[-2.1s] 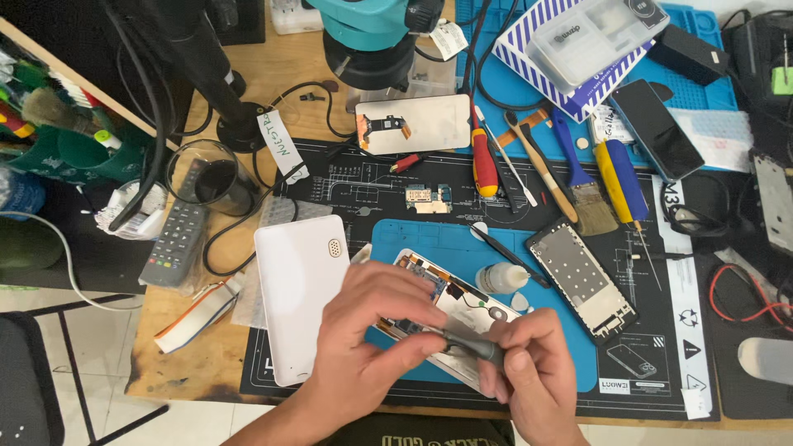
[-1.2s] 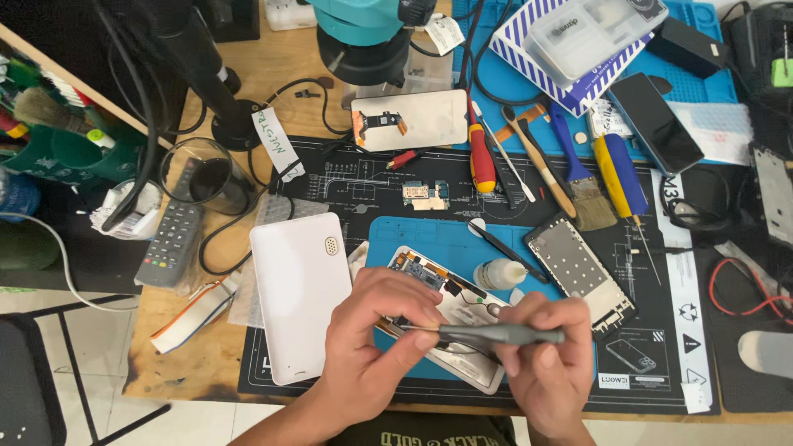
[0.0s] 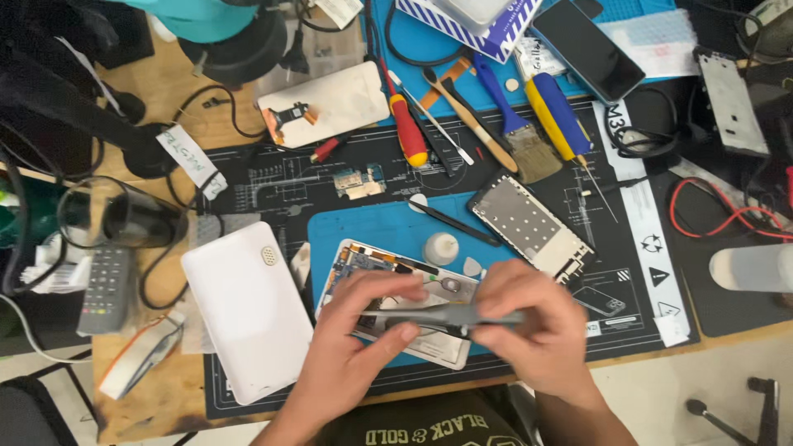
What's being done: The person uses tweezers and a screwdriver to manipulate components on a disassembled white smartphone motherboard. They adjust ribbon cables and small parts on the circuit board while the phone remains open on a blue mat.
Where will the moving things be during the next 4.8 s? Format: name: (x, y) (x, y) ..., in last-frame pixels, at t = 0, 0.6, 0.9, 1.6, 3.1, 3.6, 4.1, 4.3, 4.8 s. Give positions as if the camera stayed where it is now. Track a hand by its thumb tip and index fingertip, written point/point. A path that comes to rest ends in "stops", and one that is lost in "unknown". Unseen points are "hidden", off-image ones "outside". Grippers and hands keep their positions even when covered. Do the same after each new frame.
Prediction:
gray precision screwdriver: (452, 317) (484, 328) (468, 322) (487, 293) (505, 281) (506, 288) (490, 264) (488, 259) (475, 239)
opened white device with blue motherboard: (399, 304) (404, 302) (403, 303) (398, 308) (398, 323) (399, 318) (385, 272) (397, 281) (350, 247)
small plastic dropper bottle: (441, 249) (441, 249) (441, 249) (441, 249) (441, 249) (441, 249) (441, 249) (441, 249) (452, 198)
left hand: (419, 328)/(421, 284) (420, 317)/(424, 318) (431, 324)/(428, 320) (409, 374)/(410, 255) (403, 317)/(398, 285) (374, 307)/(376, 288) (327, 286)/(343, 266) (349, 287)/(364, 259) (324, 268)/(320, 254)
right hand: (476, 336)/(487, 318) (475, 349)/(475, 317) (446, 342)/(458, 311) (473, 311)/(491, 296) (469, 289)/(476, 271) (463, 327)/(468, 288) (445, 260)/(455, 271) (446, 251)/(456, 263) (442, 245)/(445, 203)

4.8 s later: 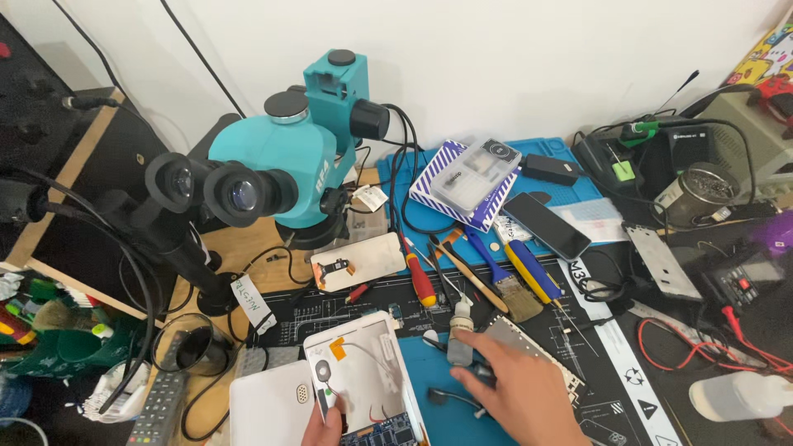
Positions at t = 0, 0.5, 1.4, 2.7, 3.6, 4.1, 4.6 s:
gray precision screwdriver: (483, 372) (490, 363) (469, 348) (433, 357) outside outside (441, 444)
opened white device with blue motherboard: (364, 387) (371, 394) (335, 399) (333, 400) (335, 411) (329, 408) (341, 402)
small plastic dropper bottle: (461, 334) (460, 342) (417, 341) (396, 369) stops
left hand: (339, 409)/(335, 394) (332, 416)/(338, 385) (277, 431)/(304, 399) (272, 430)/(314, 383) (255, 440)/(336, 389) outside/(369, 393) outside/(390, 381)
right hand: (455, 377)/(456, 338) (469, 371)/(486, 349) (448, 352)/(434, 333) (405, 396)/(414, 363) outside outside outside

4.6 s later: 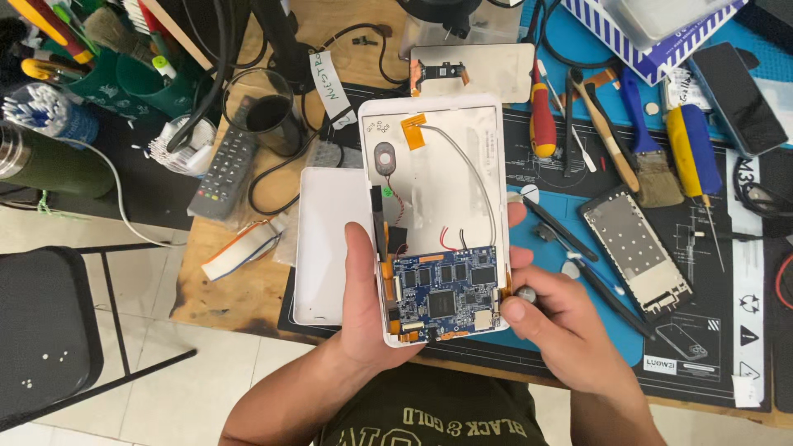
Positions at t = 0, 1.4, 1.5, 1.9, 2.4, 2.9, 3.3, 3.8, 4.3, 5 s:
gray precision screwdriver: (525, 296) (581, 327) (581, 327) (579, 328) (575, 327) (555, 333) (548, 320) (549, 316) (545, 295) (545, 295)
opened white device with blue motherboard: (435, 222) (386, 215) (385, 214) (384, 212) (383, 212) (381, 210) (395, 215) (398, 214) (403, 217) (406, 221)
left hand: (347, 237)/(503, 216) (333, 252)/(442, 196) (335, 249)/(438, 192) (337, 249)/(435, 189) (335, 249)/(431, 189) (345, 251)/(429, 193) (372, 244)/(438, 196) (378, 237)/(435, 192) (391, 244)/(435, 201) (395, 245)/(439, 205)
right hand: (507, 308)/(509, 323) (648, 358)/(617, 322) (647, 359)/(610, 322) (642, 362)/(613, 324) (638, 357)/(605, 323) (582, 367)/(574, 340) (550, 333)/(550, 323) (549, 328)/(556, 311) (557, 318)/(557, 294) (543, 312)/(564, 288)

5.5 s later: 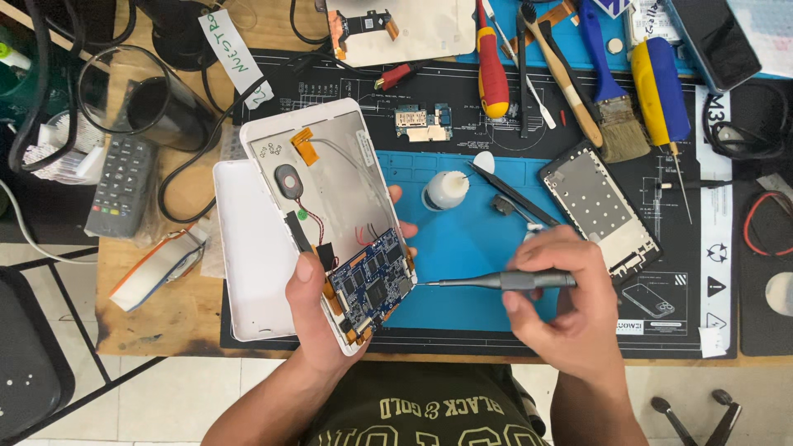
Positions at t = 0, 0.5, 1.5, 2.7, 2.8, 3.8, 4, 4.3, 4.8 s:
gray precision screwdriver: (506, 281) (507, 282) (548, 257) (505, 263) (504, 263) (495, 279) (487, 279) (485, 274) (456, 296)
opened white device with blue motherboard: (330, 224) (329, 222) (343, 259) (435, 278) (436, 281) (450, 280) stops
left hand: (307, 264)/(375, 196) (309, 260)/(375, 192) (345, 292)/(326, 234) (368, 299)/(343, 232) (362, 294)/(351, 235) (372, 282)/(382, 245) (372, 280)/(382, 246) (371, 279)/(383, 248) (470, 322)/(489, 289)
right hand: (507, 297)/(528, 270) (524, 290)/(532, 278) (594, 267)/(582, 266) (545, 268)/(534, 268) (544, 269)/(532, 268) (529, 282)/(522, 287) (518, 282)/(517, 291) (520, 291)/(520, 289) (492, 312)/(495, 310)

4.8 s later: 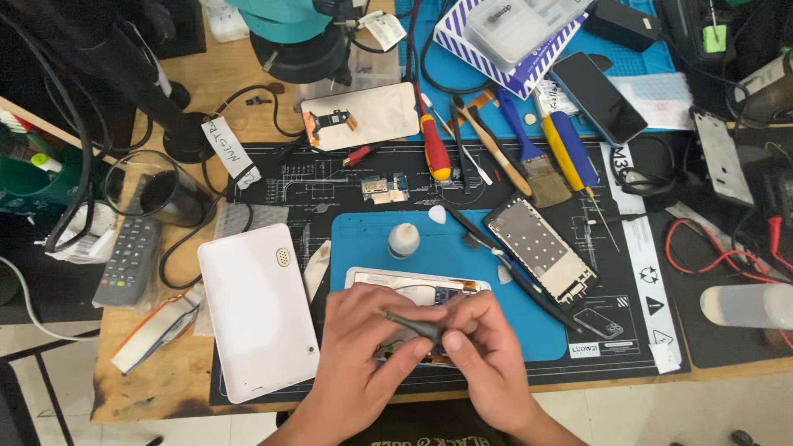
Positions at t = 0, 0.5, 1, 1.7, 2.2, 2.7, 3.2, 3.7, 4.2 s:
gray precision screwdriver: (419, 327) (404, 315) (384, 307) (369, 311) (369, 311) (384, 310) (381, 313) (391, 325) (391, 326)
black tweezers: (473, 229) (473, 229) (478, 226) (481, 227) (507, 252) (498, 273) (491, 278) (485, 283) (482, 280)
left hand: (426, 344)/(443, 317) (410, 326)/(423, 329) (383, 324)/(396, 316) (380, 322)/(371, 310) (384, 320)/(371, 306) (391, 328)/(386, 318) (387, 328)/(381, 321) (398, 338)/(393, 321) (399, 338)/(396, 323)
right hand: (452, 340)/(457, 340) (478, 340)/(493, 353) (493, 246)/(494, 230) (471, 234)/(484, 232) (509, 270)/(515, 254) (487, 290)/(497, 271) (493, 290)/(498, 276) (496, 304)/(504, 281) (494, 302)/(500, 279)

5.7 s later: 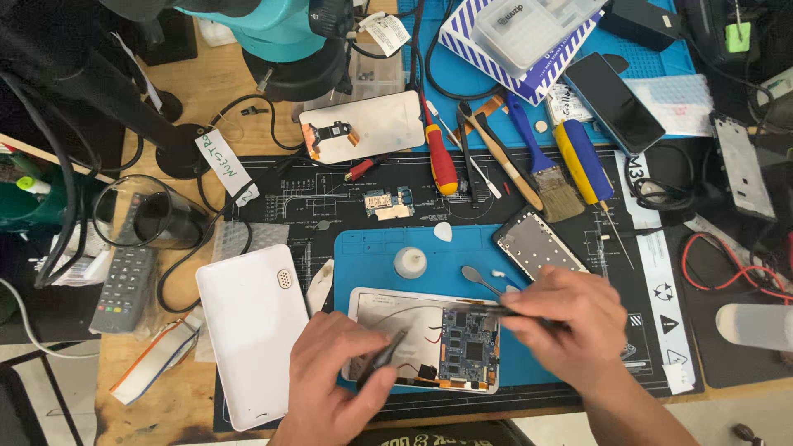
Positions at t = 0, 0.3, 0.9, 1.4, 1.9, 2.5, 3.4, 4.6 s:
gray precision screwdriver: (383, 357) (358, 314) (349, 266) (275, 246) (275, 262) (373, 358) (373, 353) (448, 355)
small plastic dropper bottle: (410, 263) (410, 263) (373, 262) (297, 242) (309, 245) stops
black tweezers: (499, 311) (533, 312) (517, 306) (499, 303) (500, 301) (454, 265) (436, 253) (507, 294)
left hand: (393, 371)/(388, 355) (379, 324)/(372, 325) (384, 279)/(372, 260) (302, 256)/(287, 231) (310, 275)/(264, 225) (385, 359)/(385, 348) (384, 354)/(386, 343) (439, 356)/(437, 346)
right hand: (502, 324)/(514, 307) (540, 324)/(549, 308) (508, 316)/(516, 302) (503, 313)/(510, 302) (501, 313)/(507, 301) (457, 276)/(463, 272) (441, 266)/(448, 258) (446, 382)/(463, 359)

